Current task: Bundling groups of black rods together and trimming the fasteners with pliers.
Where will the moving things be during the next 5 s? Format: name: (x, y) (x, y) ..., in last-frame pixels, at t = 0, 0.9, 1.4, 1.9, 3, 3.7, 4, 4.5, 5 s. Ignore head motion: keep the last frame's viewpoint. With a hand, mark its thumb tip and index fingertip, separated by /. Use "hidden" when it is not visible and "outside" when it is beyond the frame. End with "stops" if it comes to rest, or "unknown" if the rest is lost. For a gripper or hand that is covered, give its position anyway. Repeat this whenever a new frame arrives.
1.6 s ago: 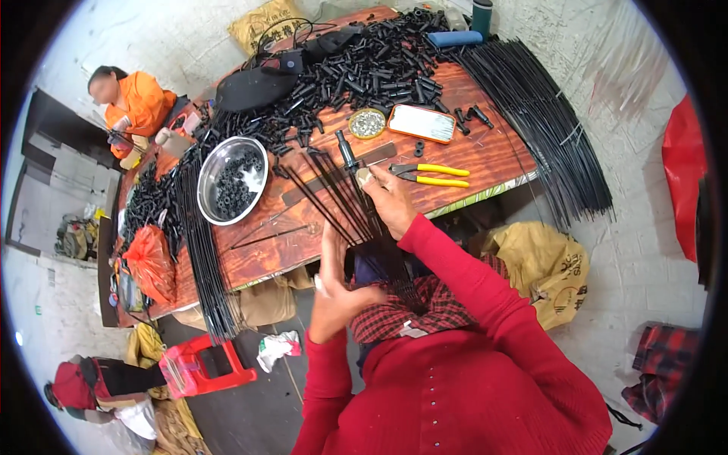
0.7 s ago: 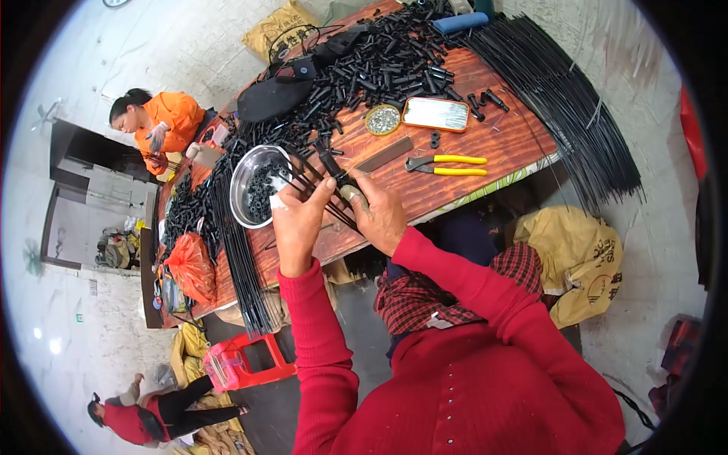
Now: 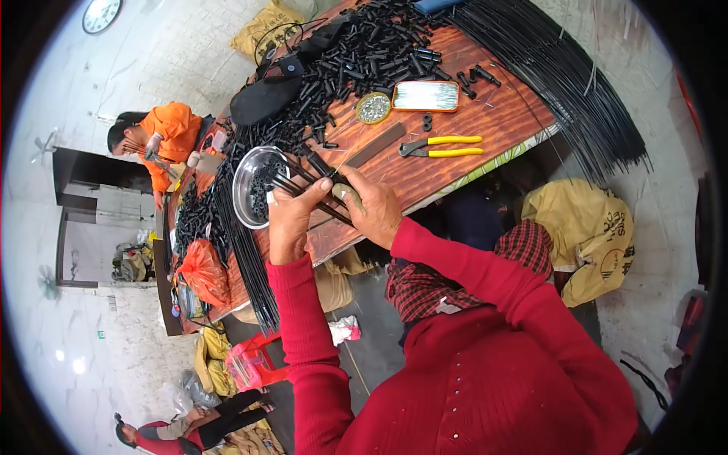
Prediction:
bundle of black rods with wired plastic hub: (336, 202) (352, 212) (353, 214) (347, 218) stops
left hand: (329, 183)/(325, 174) (328, 187)/(309, 167) (336, 190)/(324, 174) (332, 202)/(311, 176) (339, 197)/(326, 181) (338, 204)/(327, 183) (337, 201)/(327, 179) (339, 210)/(332, 186) (341, 206)/(328, 175)
right hand: (346, 194)/(342, 165) (352, 190)/(349, 194) (358, 198)/(359, 196) (353, 206)/(355, 208) (359, 201)/(361, 195) (363, 209)/(365, 201) (365, 211)/(366, 204) (359, 216)/(365, 210) (360, 217)/(362, 208)

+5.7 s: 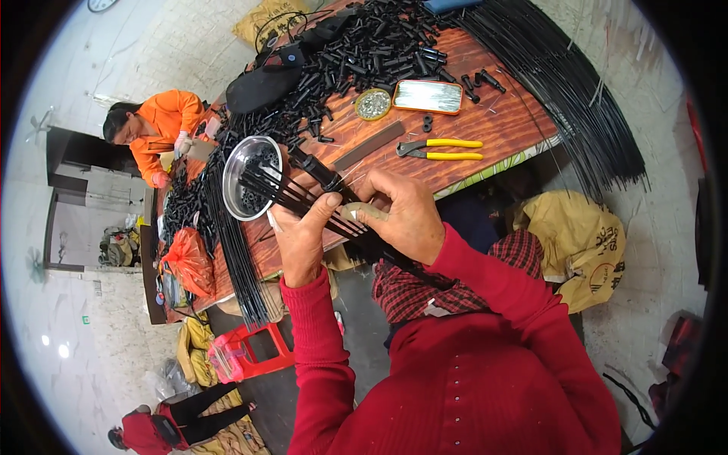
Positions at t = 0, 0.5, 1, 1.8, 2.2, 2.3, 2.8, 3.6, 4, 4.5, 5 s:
bundle of black rods with wired plastic hub: (342, 214) (345, 208) (350, 208) (352, 212) (352, 209) (354, 209) (356, 211) (358, 209) (359, 207) (364, 205) (365, 210)
left hand: (337, 194)/(325, 173) (339, 186)/(328, 166) (342, 184)/(330, 162) (340, 186)/(333, 164) (344, 184)/(337, 164) (345, 183)/(339, 163) (347, 187)/(341, 164) (345, 184)/(338, 166) (344, 183)/(339, 166) (348, 176)/(344, 159) (349, 177)/(344, 160)
right hand: (355, 211)/(366, 199) (362, 198)/(369, 195) (364, 195)/(369, 191) (366, 198)/(371, 193) (368, 196)/(372, 189) (368, 194)/(375, 185) (366, 175)/(373, 172) (366, 184)/(367, 185) (366, 183)/(367, 181) (377, 181)/(377, 179) (373, 180)/(375, 178)

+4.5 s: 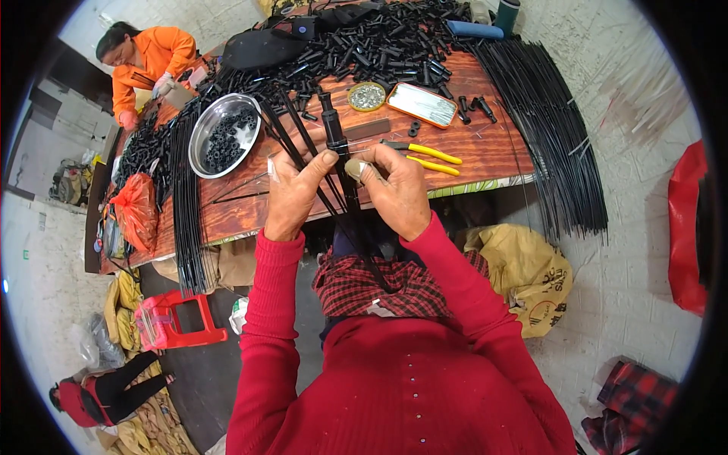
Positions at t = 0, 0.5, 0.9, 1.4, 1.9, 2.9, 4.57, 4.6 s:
bundle of black rods with wired plastic hub: (339, 187) (338, 192) (332, 197) (333, 198) (333, 193) (340, 189) (325, 194) (326, 194)
left hand: (333, 152)/(332, 135) (333, 154)/(332, 137) (326, 162)/(328, 143) (329, 159)/(327, 135) (329, 155)/(329, 146) (338, 151)/(334, 136) (316, 160)/(321, 140) (320, 159)/(323, 138)
right hand: (358, 166)/(358, 164) (353, 165)/(355, 164) (348, 173)/(351, 171) (347, 175)/(351, 176) (351, 175)/(357, 168) (350, 165)/(350, 149) (331, 169)/(341, 162) (333, 168)/(343, 161)

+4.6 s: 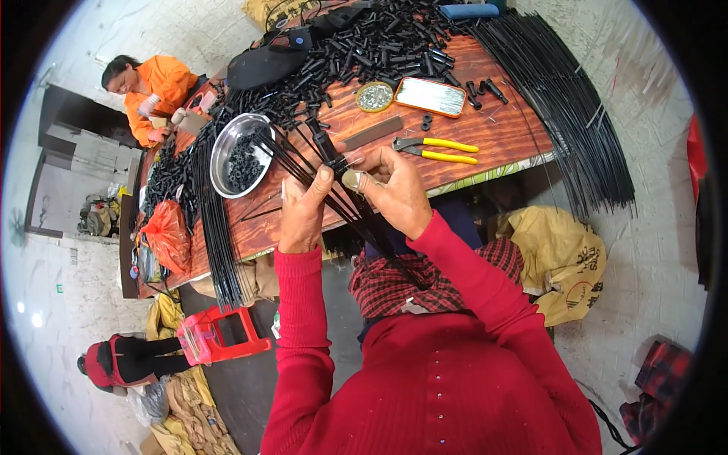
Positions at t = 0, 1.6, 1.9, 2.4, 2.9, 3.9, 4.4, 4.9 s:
bundle of black rods with wired plastic hub: (345, 201) (346, 195) (332, 204) (338, 212) (337, 208) (341, 197) (340, 198) (329, 213)
left hand: (332, 169)/(334, 147) (344, 170)/(336, 146) (322, 184)/(317, 147) (336, 193)/(331, 165) (337, 183)/(331, 159) (342, 174)/(334, 152) (340, 175)/(332, 152) (329, 197)/(322, 172)
right hand: (347, 175)/(357, 167) (375, 179)/(371, 156) (356, 197)/(358, 188) (365, 203)/(372, 197) (369, 191)/(362, 165) (366, 164)/(364, 159) (366, 190)/(363, 176) (442, 157)/(444, 141)

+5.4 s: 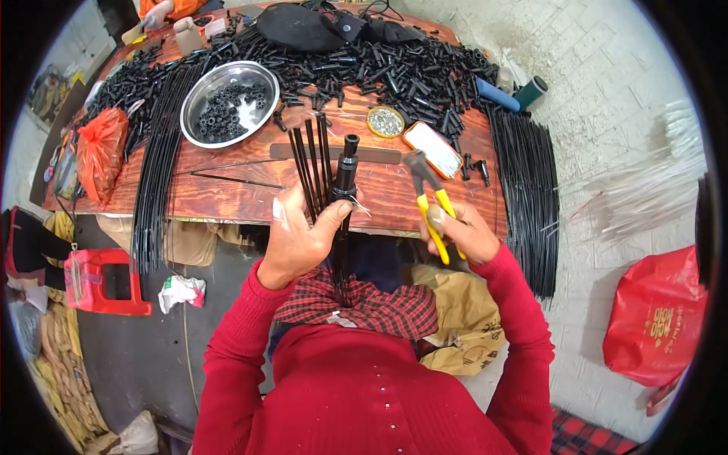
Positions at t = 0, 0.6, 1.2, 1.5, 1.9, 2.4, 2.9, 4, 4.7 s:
bundle of black rods with wired plastic hub: (333, 210) (343, 210) (341, 206) (332, 207) (326, 206) (323, 203) (317, 206) (316, 210) (306, 214)
yellow-handled cutting pliers: (432, 205) (434, 219) (426, 210) (411, 223) (378, 229) (358, 224) (366, 234) (357, 235) (403, 221)
left hand: (349, 203)/(348, 179) (360, 205)/(352, 179) (357, 203)/(350, 175) (350, 198)/(344, 175) (342, 195)/(336, 176) (336, 194)/(334, 166) (334, 192)/(333, 169) (333, 198)/(328, 177) (319, 196)/(317, 174)
right hand: (434, 210)/(424, 222) (441, 233)/(440, 247) (436, 236)/(445, 231) (416, 249)/(412, 237) (379, 254)/(374, 243) (348, 241)/(345, 234) (362, 256)/(360, 248) (340, 252)/(346, 239) (391, 241)/(400, 233)

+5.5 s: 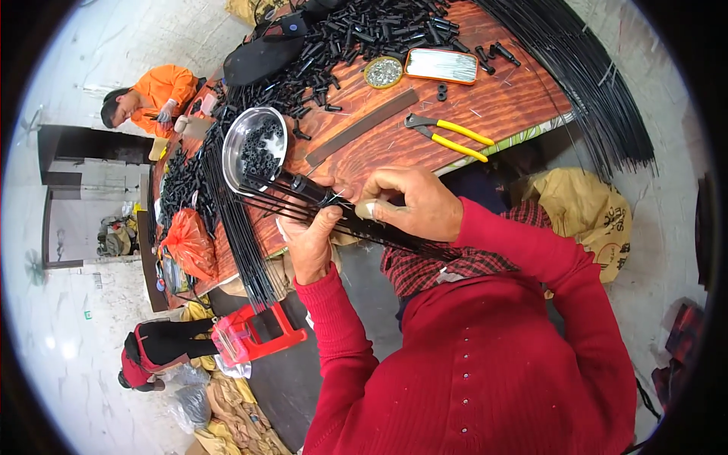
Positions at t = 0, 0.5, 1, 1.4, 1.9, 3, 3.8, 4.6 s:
bundle of black rods with wired plastic hub: (341, 216) (345, 214) (349, 205) (355, 202) stops
left hand: (340, 207)/(323, 180) (340, 204)/(328, 173) (358, 200)/(334, 170) (359, 193)/(335, 165) (362, 192)/(337, 163) (364, 180)/(343, 155) (373, 179)/(356, 158) (370, 182)/(356, 154)
right hand: (371, 207)/(368, 198) (356, 196)/(352, 192) (358, 198)/(360, 192) (369, 192)/(375, 192) (380, 191)/(379, 179) (384, 182)/(379, 168) (402, 169)/(384, 161) (451, 155)/(452, 136)

